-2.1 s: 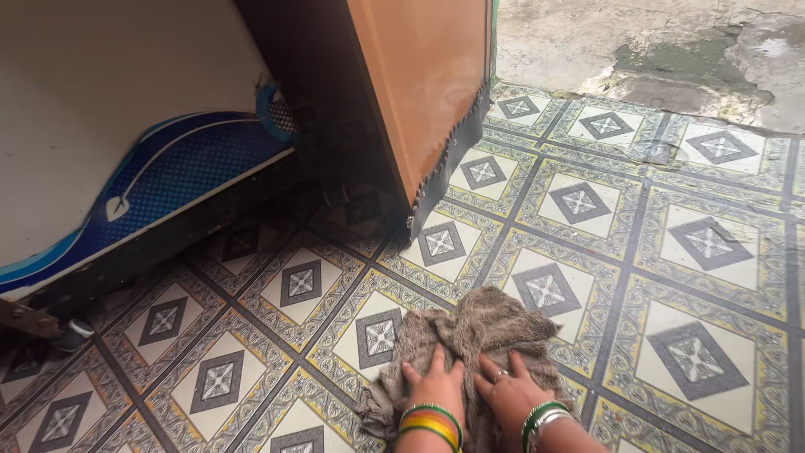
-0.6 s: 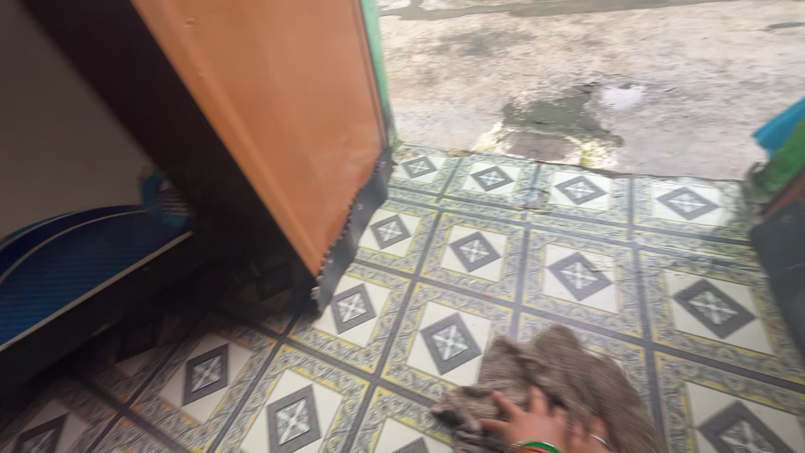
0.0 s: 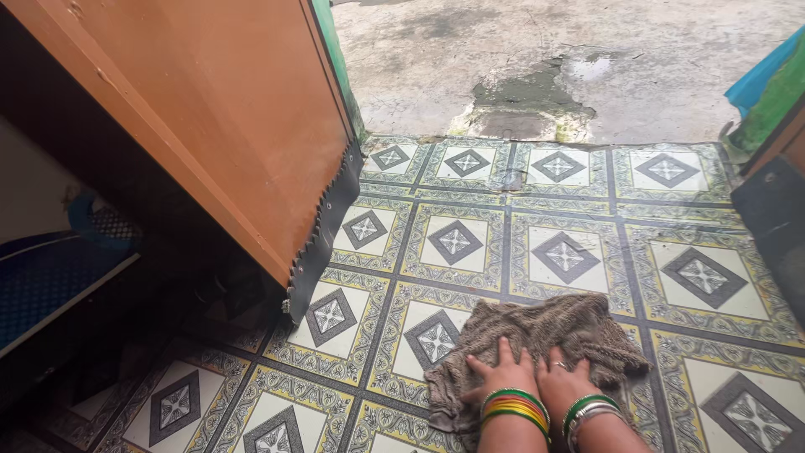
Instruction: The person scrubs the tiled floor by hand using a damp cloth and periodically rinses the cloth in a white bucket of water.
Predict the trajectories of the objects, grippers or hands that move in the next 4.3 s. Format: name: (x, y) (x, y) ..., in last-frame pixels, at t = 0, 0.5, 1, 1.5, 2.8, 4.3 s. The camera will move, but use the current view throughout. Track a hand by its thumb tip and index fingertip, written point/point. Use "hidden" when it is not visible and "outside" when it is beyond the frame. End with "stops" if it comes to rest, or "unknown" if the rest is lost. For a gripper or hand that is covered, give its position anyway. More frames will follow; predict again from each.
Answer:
brown floor cloth: (535, 359) (479, 328) (551, 334) (528, 369) outside (522, 397)
left hand: (549, 413)/(522, 347) (480, 365)/(469, 313) (569, 361)/(552, 331) (500, 450)/(505, 367) outside (525, 450)/(502, 399)
right hand: (546, 408)/(541, 364) (501, 408)/(485, 315) (556, 379)/(568, 343) (519, 438)/(520, 386) outside outside/(526, 415)

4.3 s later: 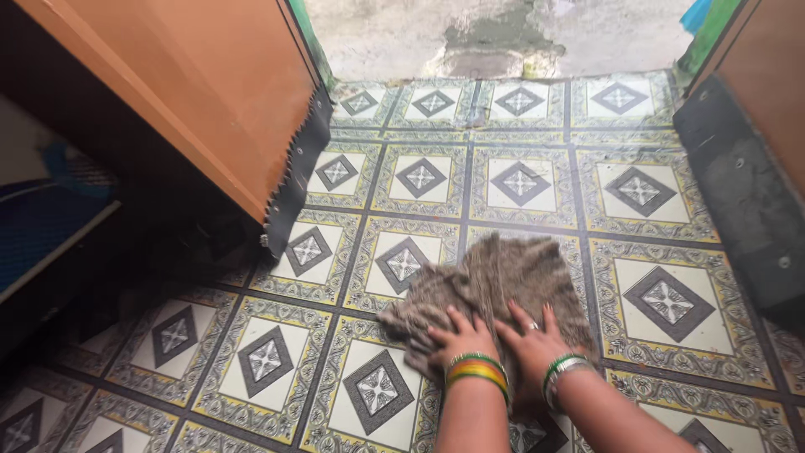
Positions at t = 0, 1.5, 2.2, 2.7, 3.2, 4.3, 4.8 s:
brown floor cloth: (491, 308) (479, 248) (486, 264) (483, 218) (498, 258) (491, 228) (486, 229)
left hand: (493, 351)/(474, 314) (478, 284)/(479, 271) (494, 304)/(488, 293) (494, 256)/(484, 233) (498, 300)/(493, 273) (514, 279)/(494, 254) (507, 266)/(490, 258)
right hand: (518, 417)/(494, 322) (513, 296)/(495, 276) (516, 308)/(508, 300) (509, 274)/(493, 227) (522, 327)/(506, 273) (516, 274)/(508, 242) (517, 268)/(518, 264)

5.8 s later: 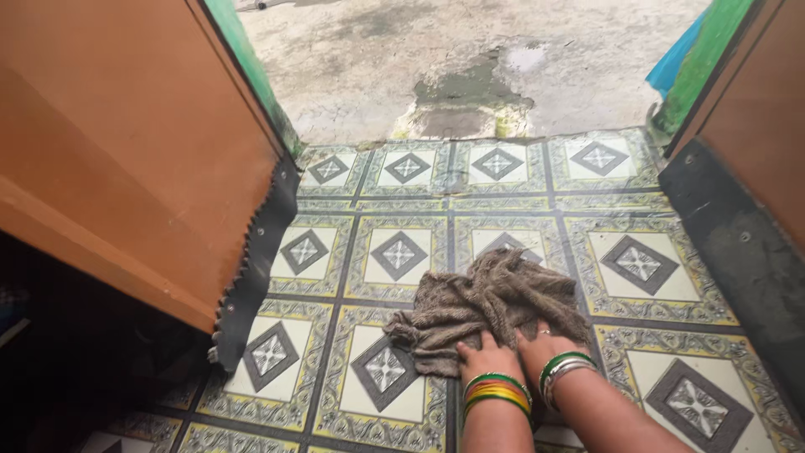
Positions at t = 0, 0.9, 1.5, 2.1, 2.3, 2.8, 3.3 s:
brown floor cloth: (488, 311) (495, 287) (496, 231) (498, 186) (504, 180) (544, 209) (561, 175)
left hand: (514, 362)/(501, 347) (507, 333)/(505, 329) (506, 263)/(503, 259) (509, 208)/(506, 203) (516, 204)/(512, 195) (563, 246)/(552, 247) (577, 200)/(569, 197)
right hand: (523, 355)/(516, 331) (538, 328)/(519, 293) (524, 261)/(522, 246) (526, 226)/(520, 193) (531, 224)/(524, 187) (583, 245)/(572, 234) (601, 211)/(583, 179)

